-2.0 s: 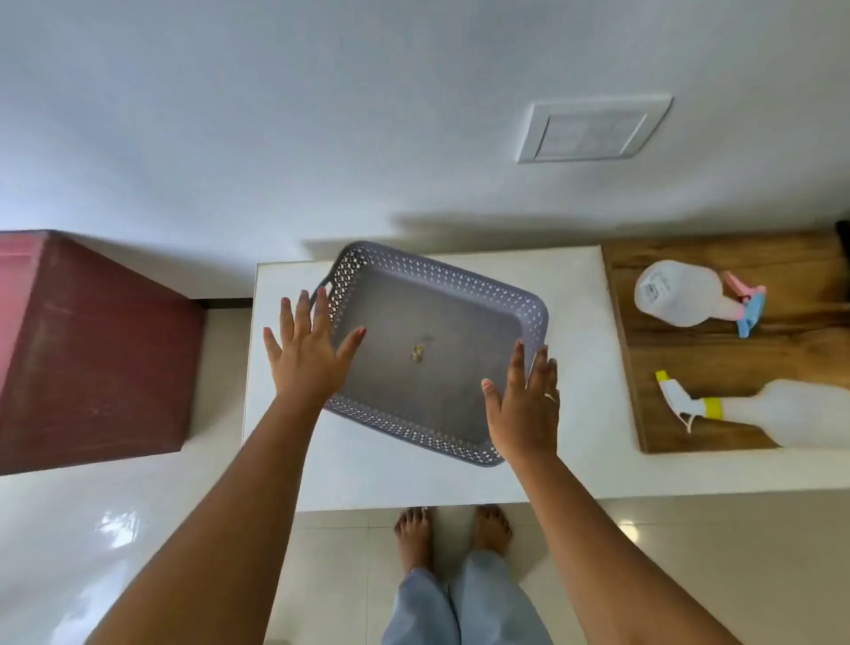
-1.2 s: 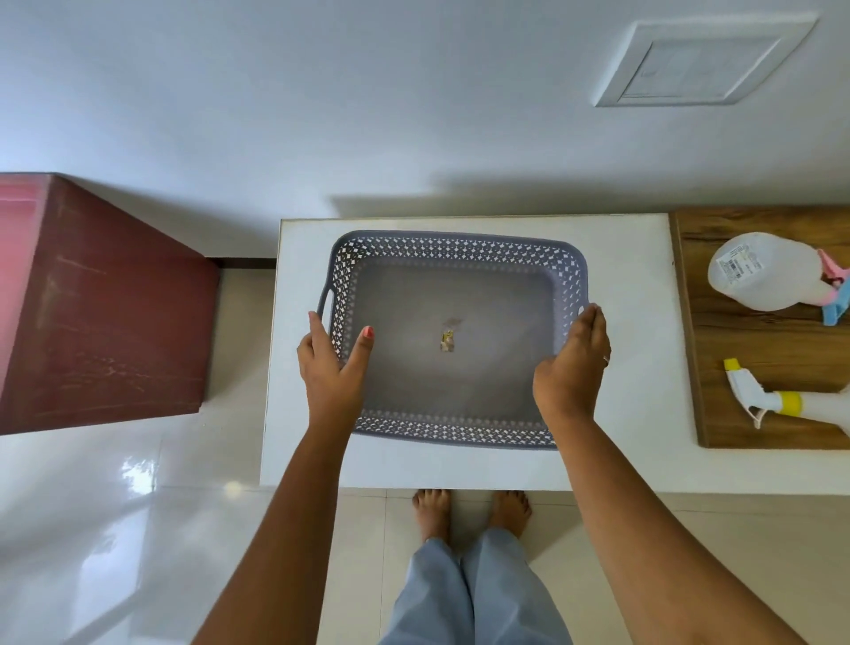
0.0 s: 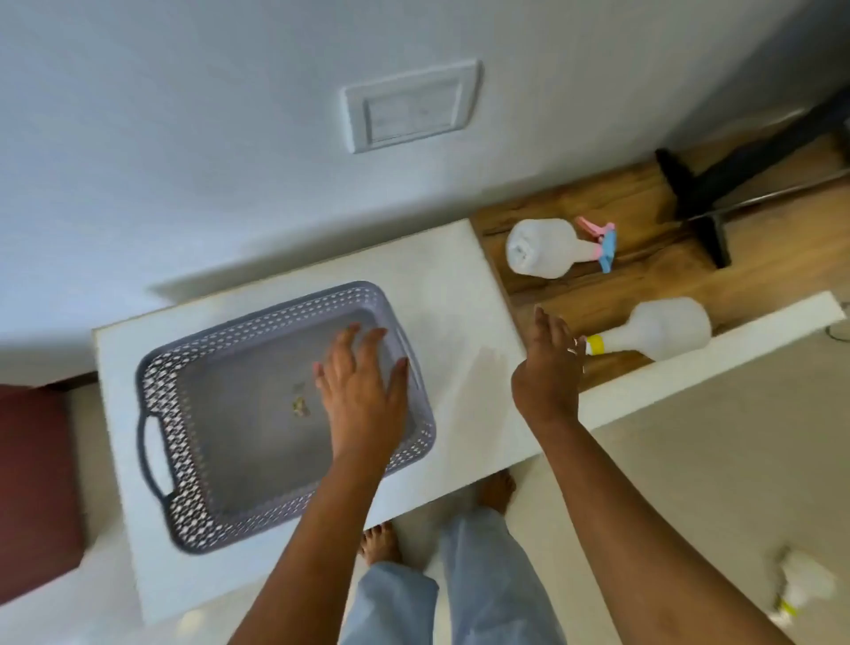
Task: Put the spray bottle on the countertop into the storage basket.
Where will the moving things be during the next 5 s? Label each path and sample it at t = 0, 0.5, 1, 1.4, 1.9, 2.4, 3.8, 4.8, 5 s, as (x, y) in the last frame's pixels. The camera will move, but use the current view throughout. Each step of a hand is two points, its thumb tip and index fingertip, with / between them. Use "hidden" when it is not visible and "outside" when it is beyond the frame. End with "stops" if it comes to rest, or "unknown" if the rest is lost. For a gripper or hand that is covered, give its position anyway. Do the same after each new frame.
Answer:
spray bottle with yellow nozzle and white trigger: (647, 332) (625, 346) (558, 307) (318, 311) (210, 372) (204, 376) (193, 382) stops
spray bottle with blue head and pink trigger: (558, 249) (558, 249) (558, 249) (558, 249) (558, 249) (558, 249) (554, 252) (439, 266) (354, 345)
left hand: (402, 357)/(382, 330) (569, 379)/(570, 372) (487, 327)/(494, 310) (209, 368)/(204, 347) (153, 439)/(124, 406) (185, 423)/(166, 391) (568, 281)/(551, 216) (445, 332)/(386, 281) (357, 423)/(296, 368)
right hand: (534, 355)/(542, 308) (597, 363)/(603, 337) (531, 296)/(533, 267) (252, 312)/(255, 275) (149, 410)/(140, 380) (162, 403)/(147, 385) (581, 267)/(584, 261) (434, 252)/(439, 228) (339, 341)/(343, 306)

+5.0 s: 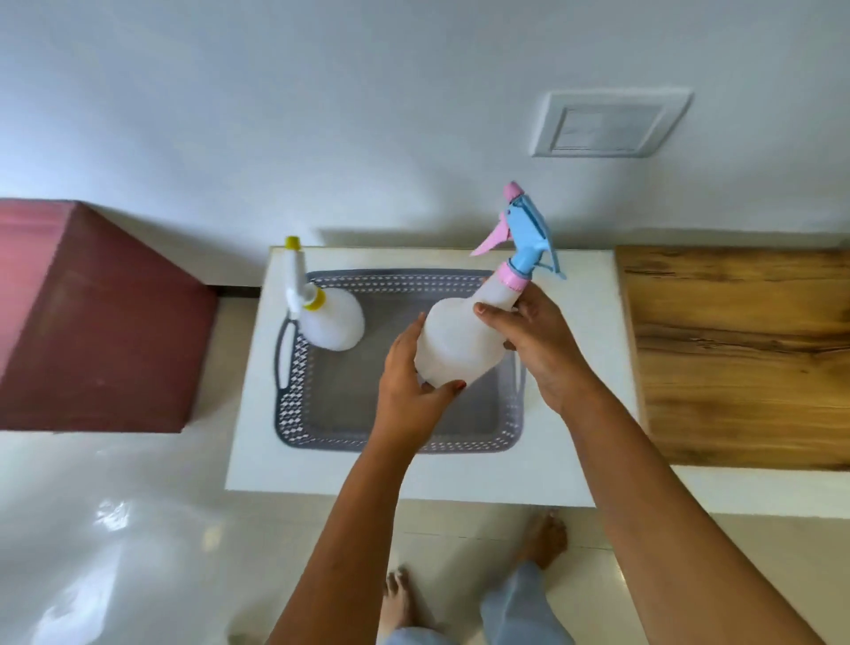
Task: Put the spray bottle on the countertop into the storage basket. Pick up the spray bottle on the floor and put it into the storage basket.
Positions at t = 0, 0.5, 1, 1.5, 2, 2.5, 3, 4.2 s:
spray bottle with blue head and pink trigger: (478, 319) (336, 388) (321, 388) (316, 392) stops
left hand: (461, 385)/(425, 318) (297, 439)/(284, 383) (307, 438)/(295, 383) (310, 440)/(299, 386) (257, 493)/(228, 443) outside outside outside
right hand: (476, 303)/(487, 276) (288, 393)/(333, 364) (289, 397)/(316, 375) (290, 398)/(311, 378) (279, 456)/(316, 418) outside outside outside

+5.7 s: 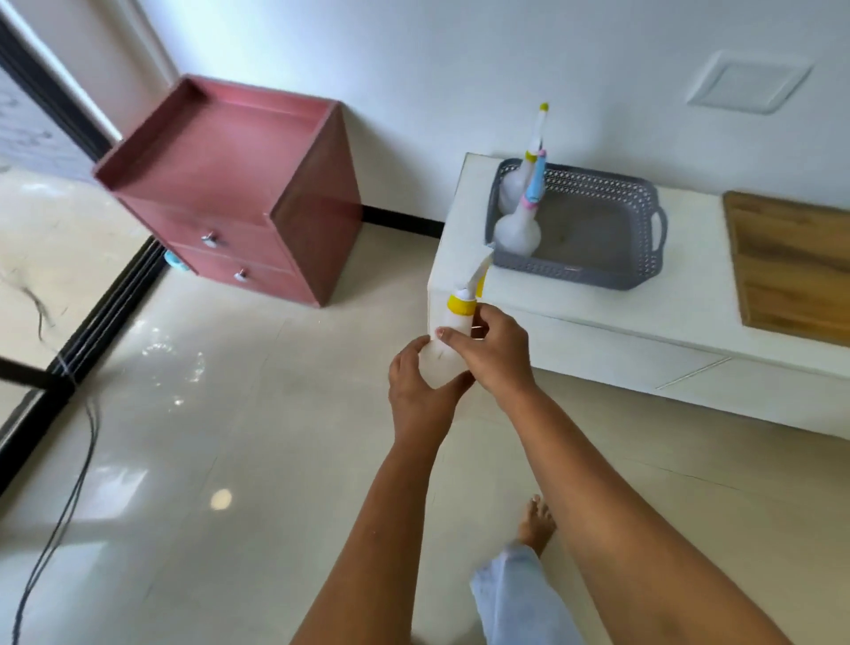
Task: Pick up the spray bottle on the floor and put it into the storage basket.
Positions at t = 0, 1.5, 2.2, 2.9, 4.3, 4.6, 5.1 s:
spray bottle with blue nozzle and yellow trigger: (449, 338) (574, 196) stops
left hand: (476, 369)/(428, 333) (588, 218)/(569, 203) (588, 219)/(573, 203) (531, 297)/(525, 277) outside outside outside
right hand: (437, 327)/(451, 319) (575, 187)/(583, 174) (586, 206)/(606, 181) (559, 254)/(553, 254) outside outside outside

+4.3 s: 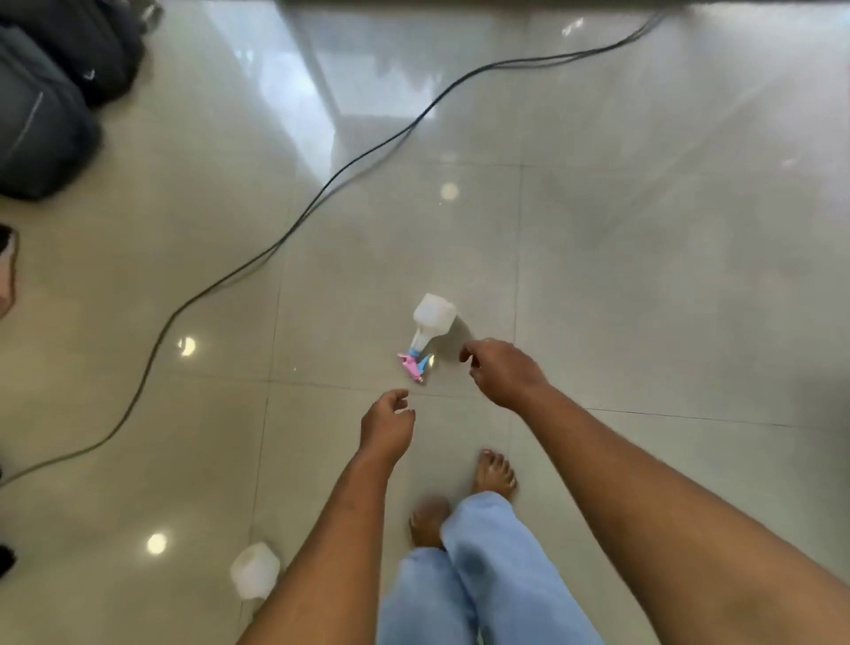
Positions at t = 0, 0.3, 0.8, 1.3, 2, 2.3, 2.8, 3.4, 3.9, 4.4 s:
spray bottle with pink head and blue trigger: (429, 328) (429, 328) (426, 325) (451, 333) (558, 357) outside outside hidden hidden outside
left hand: (409, 410)/(407, 391) (401, 401)/(399, 386) (393, 384)/(390, 373) (395, 384)/(382, 370) (545, 345)/(522, 317) outside/(790, 360) unknown
right hand: (476, 362)/(461, 354) (446, 349)/(430, 342) (422, 348)/(405, 335) (434, 344)/(431, 340) (545, 302)/(565, 302) outside unknown

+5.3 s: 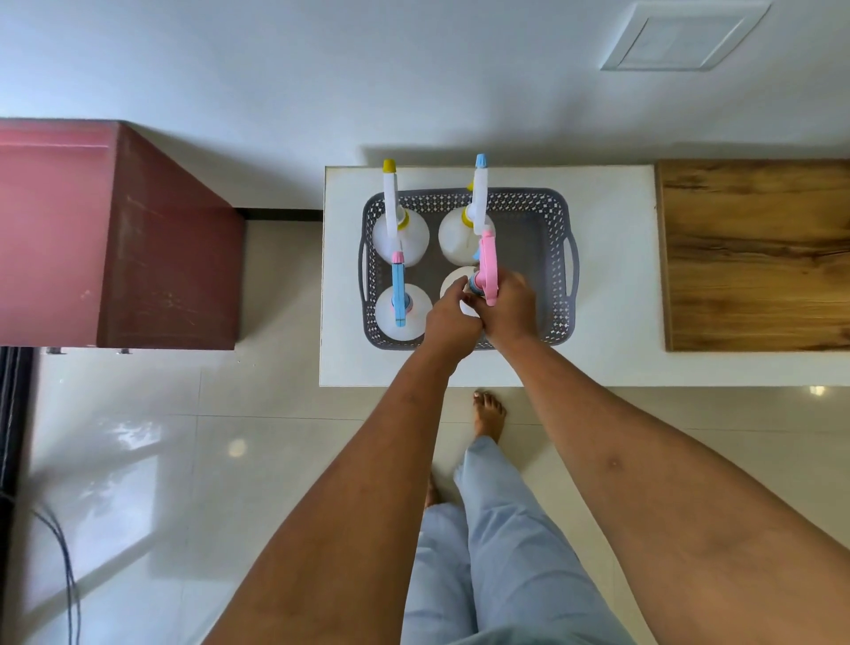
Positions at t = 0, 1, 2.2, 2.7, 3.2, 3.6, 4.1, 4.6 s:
left hand: (475, 327)/(473, 279) (469, 338)/(462, 295) (555, 462)/(554, 410) outside/(684, 606) outside outside outside outside
right hand: (466, 293)/(474, 282) (464, 306)/(471, 296) (577, 440)/(600, 398) (710, 636)/(736, 595) outside outside outside outside

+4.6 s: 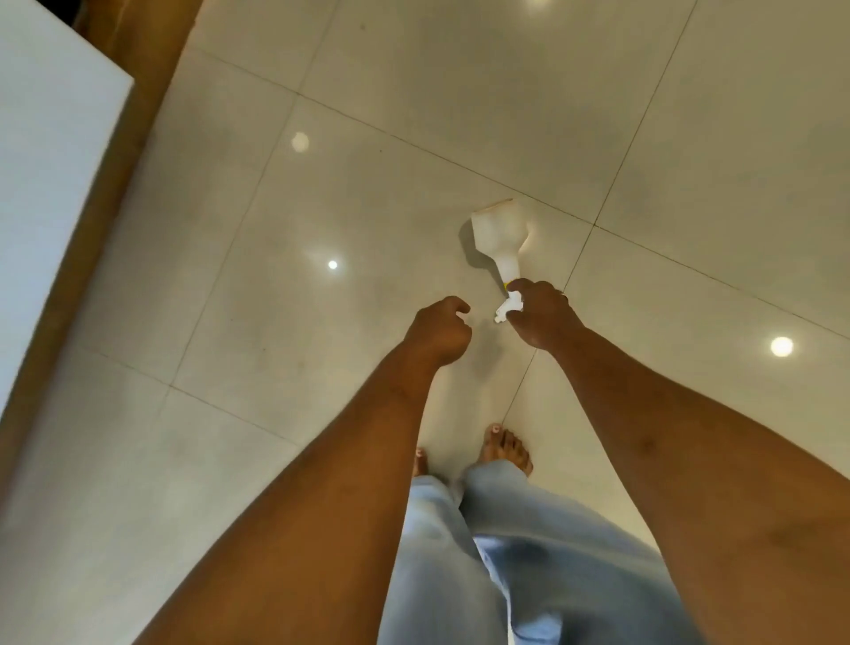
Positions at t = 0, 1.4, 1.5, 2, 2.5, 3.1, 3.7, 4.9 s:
spray bottle with all-white head and yellow collar: (502, 247) (264, 388) (136, 419) hidden hidden hidden hidden outside
left hand: (464, 327)/(468, 308) (123, 304)/(189, 315) outside unknown
right hand: (516, 310)/(512, 283) (190, 378)/(149, 371) outside unknown

